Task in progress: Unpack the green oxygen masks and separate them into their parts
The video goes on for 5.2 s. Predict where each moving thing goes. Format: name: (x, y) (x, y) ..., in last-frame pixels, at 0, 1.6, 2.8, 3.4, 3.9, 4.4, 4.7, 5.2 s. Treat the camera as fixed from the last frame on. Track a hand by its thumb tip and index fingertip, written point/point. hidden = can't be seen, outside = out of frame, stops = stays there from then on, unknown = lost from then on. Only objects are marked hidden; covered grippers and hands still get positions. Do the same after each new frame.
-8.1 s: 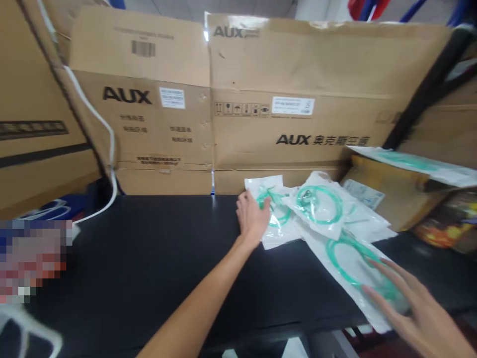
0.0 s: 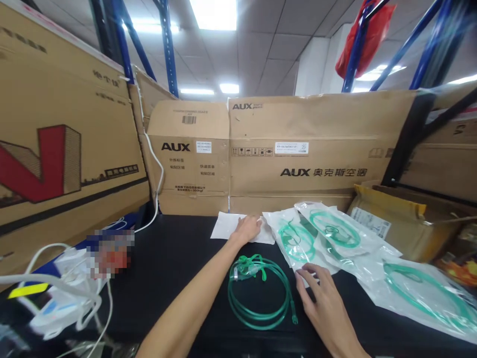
coiled green oxygen tubing: (260, 294) (264, 288) (268, 282) (264, 299) (254, 238) (200, 229) stops
clear green oxygen mask: (246, 270) (252, 249) (224, 264) (224, 264) (224, 264) (224, 264) (224, 264) (269, 260)
green elastic strap: (253, 264) (255, 246) (228, 247) (228, 247) (228, 247) (228, 247) (228, 247) (252, 283)
left hand: (267, 230)/(263, 223) (259, 264)/(260, 252) (279, 262)/(275, 264) (268, 272)/(266, 267) (240, 216)/(244, 212) (191, 220)/(187, 219) (207, 238)/(204, 241) (257, 251)/(257, 249)
right hand: (297, 278)/(292, 272) (265, 265)/(267, 275) (305, 329)/(290, 314) (296, 319)/(279, 303) (293, 277)/(295, 250) (254, 275)/(246, 265) (221, 289)/(218, 256) (263, 263)/(263, 252)

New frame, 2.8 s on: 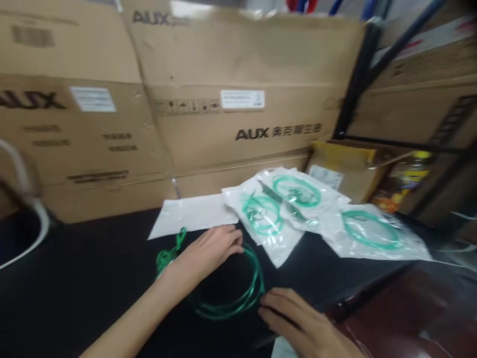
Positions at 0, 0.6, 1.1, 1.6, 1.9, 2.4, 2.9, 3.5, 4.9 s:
coiled green oxygen tubing: (227, 281) (226, 302) (204, 231) (129, 235) stops
clear green oxygen mask: (165, 263) (165, 263) (165, 263) (165, 263) (165, 263) (222, 260) (227, 269) (239, 268) (240, 278)
green elastic strap: (173, 249) (173, 249) (173, 249) (173, 249) (173, 249) (202, 299) (209, 310) (207, 274) (219, 331)
left hand: (239, 250)/(235, 253) (225, 268)/(225, 260) (173, 209)/(184, 199) (103, 229)/(97, 229) (131, 250)/(130, 255) (200, 257)/(205, 248) (210, 275)/(222, 265) (179, 266)/(186, 266) (199, 285)/(204, 293)
right hand: (273, 334)/(254, 320) (263, 316)/(241, 305) (255, 270)/(254, 234) (203, 286)/(193, 272) (159, 319)/(148, 274) (211, 272)/(214, 250) (218, 267)/(217, 264) (226, 265)/(232, 268) (231, 277)/(227, 269)

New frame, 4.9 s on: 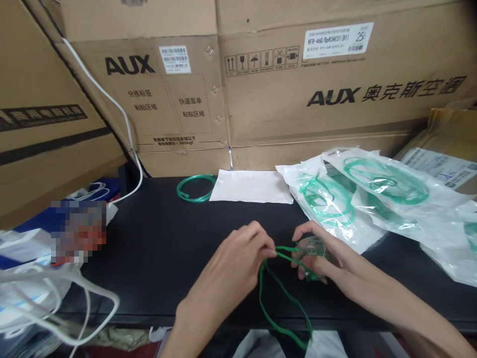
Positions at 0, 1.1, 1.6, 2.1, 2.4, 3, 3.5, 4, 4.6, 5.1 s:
clear green oxygen mask: (309, 256) (321, 251) (299, 261) (285, 238) (289, 244) (291, 244) (287, 245) (293, 256) (292, 250) (251, 232)
green elastic strap: (282, 293) (200, 259) (171, 255) (160, 258) stops
small metal nose clip: hidden hidden hidden (281, 232) (283, 244) (285, 237) (282, 238) (287, 247) (277, 251) (249, 263)
left hand: (265, 247)/(270, 257) (193, 234)/(195, 237) (181, 235)/(184, 235) (281, 235)/(290, 239) (280, 244)/(290, 244) (283, 242)/(284, 243) (282, 245)/(285, 247) (288, 255)/(288, 243) (284, 261)/(287, 242) (262, 279)/(259, 262)
right hand: (300, 252)/(293, 242) (311, 245)/(306, 234) (273, 267)/(279, 252) (286, 239)/(275, 225) (285, 249)/(275, 231) (283, 239)/(276, 226) (283, 243)/(272, 229) (285, 246)/(274, 249) (287, 256)/(286, 242) unknown

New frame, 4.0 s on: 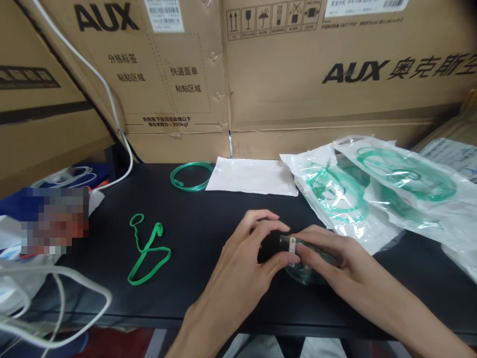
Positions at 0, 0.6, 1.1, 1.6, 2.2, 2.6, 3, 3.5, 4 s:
clear green oxygen mask: (302, 259) (302, 251) (253, 227) (220, 211) (214, 202) stops
small metal nose clip: (292, 246) (280, 249) (249, 261) (212, 267) (212, 263) stops
white and clear mask pouch: (402, 176) (402, 176) (402, 176) (402, 176) (402, 176) (402, 176) (396, 167) outside outside
coiled green oxygen tubing: (405, 176) (405, 176) (405, 176) (405, 176) (405, 176) (405, 176) (409, 164) outside hidden
clear green oxygen mask: hidden hidden hidden hidden (400, 177) (400, 177) (387, 173) outside outside
left hand: (295, 256)/(295, 242) (290, 263)/(294, 241) (262, 281)/(260, 263) (217, 283)/(225, 260) (224, 286)/(229, 268) (367, 240)/(369, 250) (375, 192)/(372, 202) (408, 161)/(390, 180) (476, 135)/(433, 140)
right hand: (291, 245)/(277, 247) (293, 257)/(291, 239) unknown

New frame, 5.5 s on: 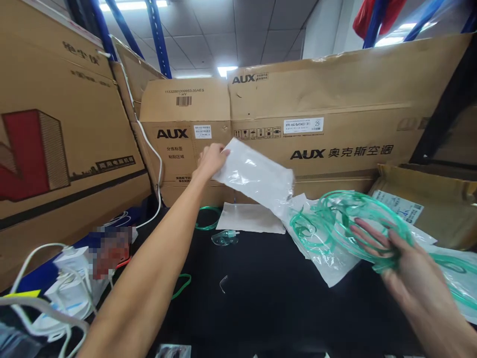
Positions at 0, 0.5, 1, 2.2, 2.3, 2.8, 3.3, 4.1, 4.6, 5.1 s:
white and clear mask pouch: (255, 176) (244, 208) (252, 219) stops
coiled green oxygen tubing: (361, 229) (376, 229) (344, 238) (293, 304) (294, 306) (298, 308) (290, 294) (301, 326) (302, 318) (234, 226)
clear green oxygen mask: (339, 212) (354, 208) (323, 215) (274, 252) (271, 255) (269, 258) (268, 251) (264, 237) (263, 255) (263, 255)
left hand: (230, 153)/(227, 153) (223, 192)/(218, 189) (260, 223)/(257, 214) (293, 275)/(287, 278) (290, 263)/(285, 268) (279, 259)/(275, 259) (278, 257)/(268, 250) (271, 242)/(264, 238) (309, 260)/(305, 275) (226, 196)/(227, 203)
right hand: (381, 234)/(382, 223) (402, 228)/(382, 214) (356, 234)/(350, 225) (290, 266)/(288, 270) (289, 266)/(290, 277) (287, 268)/(292, 285) (298, 270)/(287, 260) (320, 290)/(306, 275) (301, 270)/(295, 271) (243, 199)/(240, 203)

